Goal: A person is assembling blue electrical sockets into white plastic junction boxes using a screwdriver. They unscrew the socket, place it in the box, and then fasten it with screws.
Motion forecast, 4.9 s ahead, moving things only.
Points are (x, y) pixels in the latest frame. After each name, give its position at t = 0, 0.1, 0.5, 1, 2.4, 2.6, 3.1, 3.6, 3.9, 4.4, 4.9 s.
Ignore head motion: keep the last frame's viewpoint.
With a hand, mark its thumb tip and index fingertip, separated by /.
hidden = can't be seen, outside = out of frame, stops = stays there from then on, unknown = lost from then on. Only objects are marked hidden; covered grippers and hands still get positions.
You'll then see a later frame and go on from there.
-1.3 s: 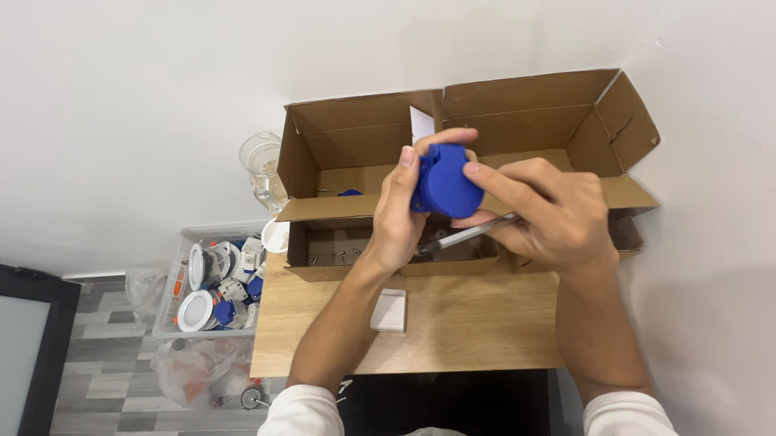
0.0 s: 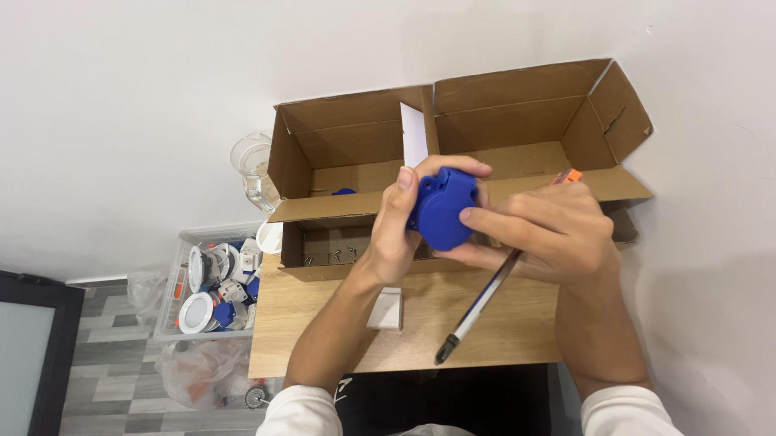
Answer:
blue electrical socket with flip lid: (444, 210) (442, 208) (448, 199) (456, 198) (438, 178) (439, 178) (440, 177) (441, 178) (441, 188) (441, 196) (429, 216)
screwdriver with dark red handle: (507, 264) (504, 263) (536, 248) (570, 186) (539, 188) (521, 192) (521, 191) (527, 199) (532, 225) (538, 226) (520, 220)
left hand: (406, 173)/(491, 171) (403, 175)/(489, 169) (394, 164)/(484, 172) (412, 165)/(490, 195) (458, 206)/(444, 135) (462, 199)/(449, 146) (455, 198)/(444, 148) (443, 197)/(444, 162) (431, 190)/(456, 196) (434, 210)/(427, 190) (434, 224)/(437, 188)
right hand: (451, 231)/(470, 218) (451, 230)/(467, 217) (483, 235)/(496, 198) (531, 158)/(532, 159) (488, 172)/(487, 136) (470, 173)/(470, 140) (473, 172)/(479, 147) (480, 178)/(480, 173) (477, 194)/(486, 200) (473, 214)/(484, 197) (468, 233)/(466, 186)

